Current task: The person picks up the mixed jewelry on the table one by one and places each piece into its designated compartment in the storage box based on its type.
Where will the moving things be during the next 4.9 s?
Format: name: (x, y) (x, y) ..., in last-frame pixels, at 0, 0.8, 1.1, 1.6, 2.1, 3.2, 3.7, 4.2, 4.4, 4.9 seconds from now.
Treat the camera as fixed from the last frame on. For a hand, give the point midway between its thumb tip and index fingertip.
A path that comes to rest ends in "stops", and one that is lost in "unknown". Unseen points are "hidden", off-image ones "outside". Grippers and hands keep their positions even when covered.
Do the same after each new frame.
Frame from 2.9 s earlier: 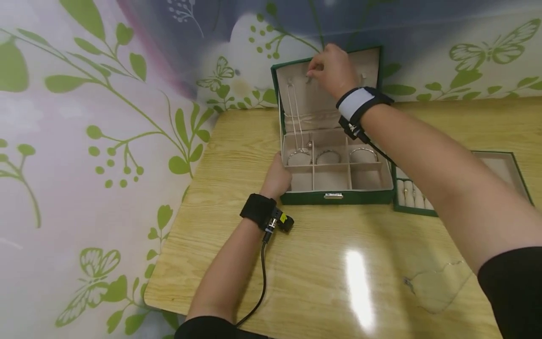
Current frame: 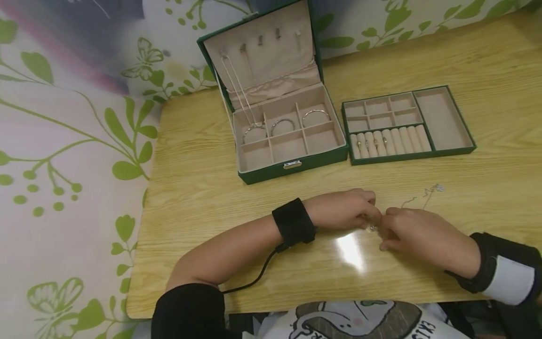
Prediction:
thin silver necklace with pendant and tag: (406, 205) (382, 229) (378, 217) (369, 195) (351, 160) (301, 103) (285, 88) (260, 68) (256, 63) (240, 54)
left hand: (369, 224) (361, 220) (355, 214) (338, 187) (320, 161) (287, 111) (276, 104) (257, 76) (252, 71) (228, 96)
right hand: (376, 241) (388, 231) (389, 213) (380, 183) (360, 153) (313, 104) (295, 84) (266, 61) (258, 58) (242, 43)

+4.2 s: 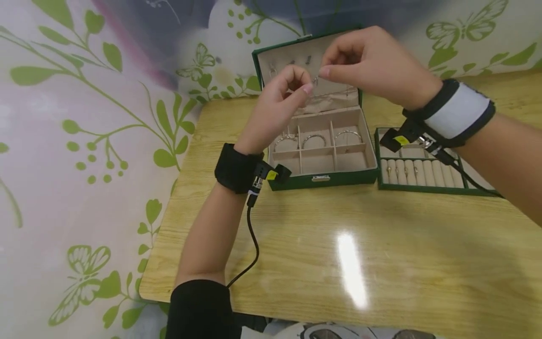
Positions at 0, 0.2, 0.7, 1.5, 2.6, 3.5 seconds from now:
thin silver necklace with pendant and tag: (315, 85) (312, 80) (296, 70) (307, 64) (309, 67) (309, 72)
left hand: (309, 92) (304, 86) (272, 105) (274, 138) stops
right hand: (320, 80) (313, 76) (298, 61) (303, 53) (309, 56) (311, 58)

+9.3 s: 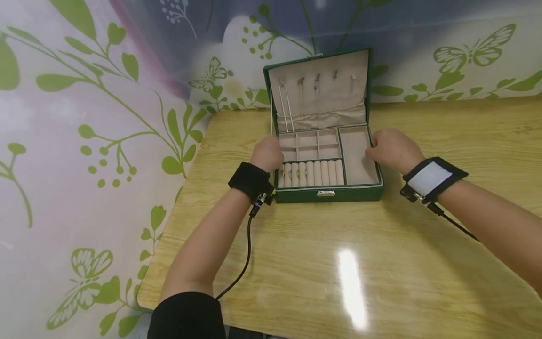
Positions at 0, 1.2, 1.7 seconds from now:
left hand: (278, 153) (277, 121) (263, 78)
right hand: (370, 152) (368, 112) (360, 56)

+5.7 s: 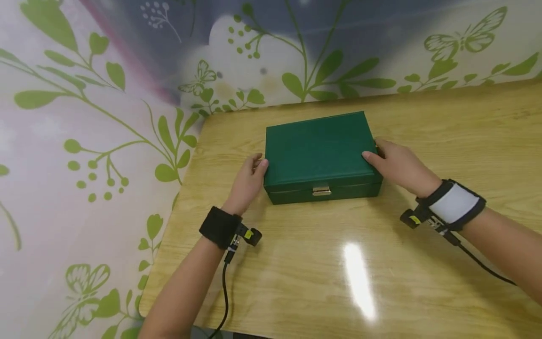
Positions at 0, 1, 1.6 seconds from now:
green jewelry box: (320, 157) (343, 166) (367, 183)
left hand: (266, 158) (287, 161) unknown
right hand: (362, 148) (387, 154) (419, 175)

